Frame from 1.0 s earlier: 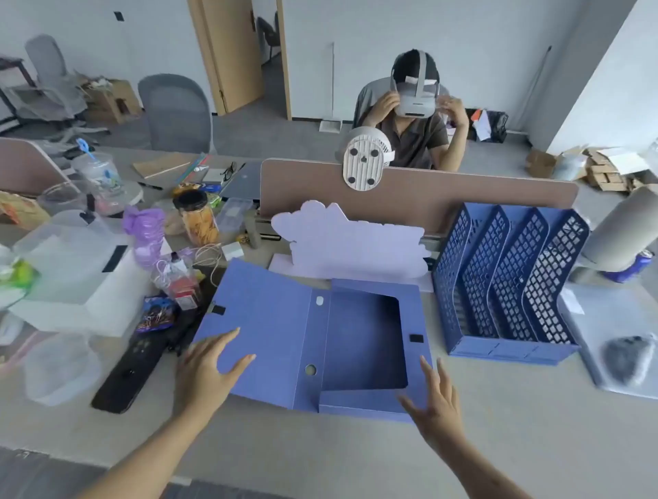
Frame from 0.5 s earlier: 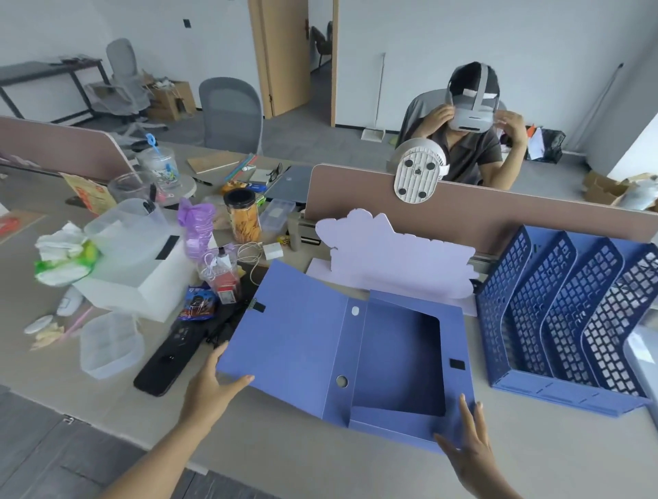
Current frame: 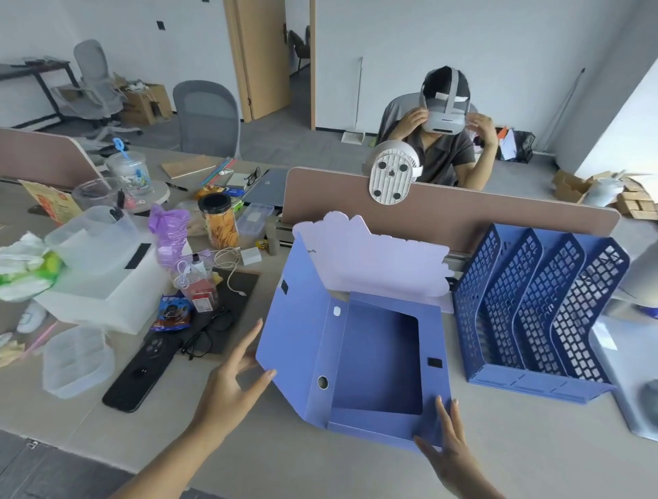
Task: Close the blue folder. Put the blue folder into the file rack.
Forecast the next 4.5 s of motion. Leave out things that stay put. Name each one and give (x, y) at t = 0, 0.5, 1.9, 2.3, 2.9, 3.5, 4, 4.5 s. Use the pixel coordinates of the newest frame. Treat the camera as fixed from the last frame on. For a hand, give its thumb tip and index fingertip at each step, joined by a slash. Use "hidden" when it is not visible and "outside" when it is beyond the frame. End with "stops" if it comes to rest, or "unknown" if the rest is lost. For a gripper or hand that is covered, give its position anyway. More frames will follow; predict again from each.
blue box folder: (360, 360) (388, 367) (397, 370) (397, 369) (396, 371) (462, 296) (616, 316) (574, 282)
left hand: (275, 372)/(263, 322) (351, 379)/(344, 332) (395, 391)/(369, 344) (395, 393)/(372, 345) (400, 397)/(367, 326) (445, 343)/(424, 254) (570, 339)/(578, 252) (525, 273)/(552, 224)
right hand: (415, 439)/(438, 397) (442, 384)/(448, 351) (452, 419)/(458, 389) (458, 417)/(460, 374) (450, 407)/(453, 362) (543, 322)/(580, 283) outside (600, 307)/(652, 312)

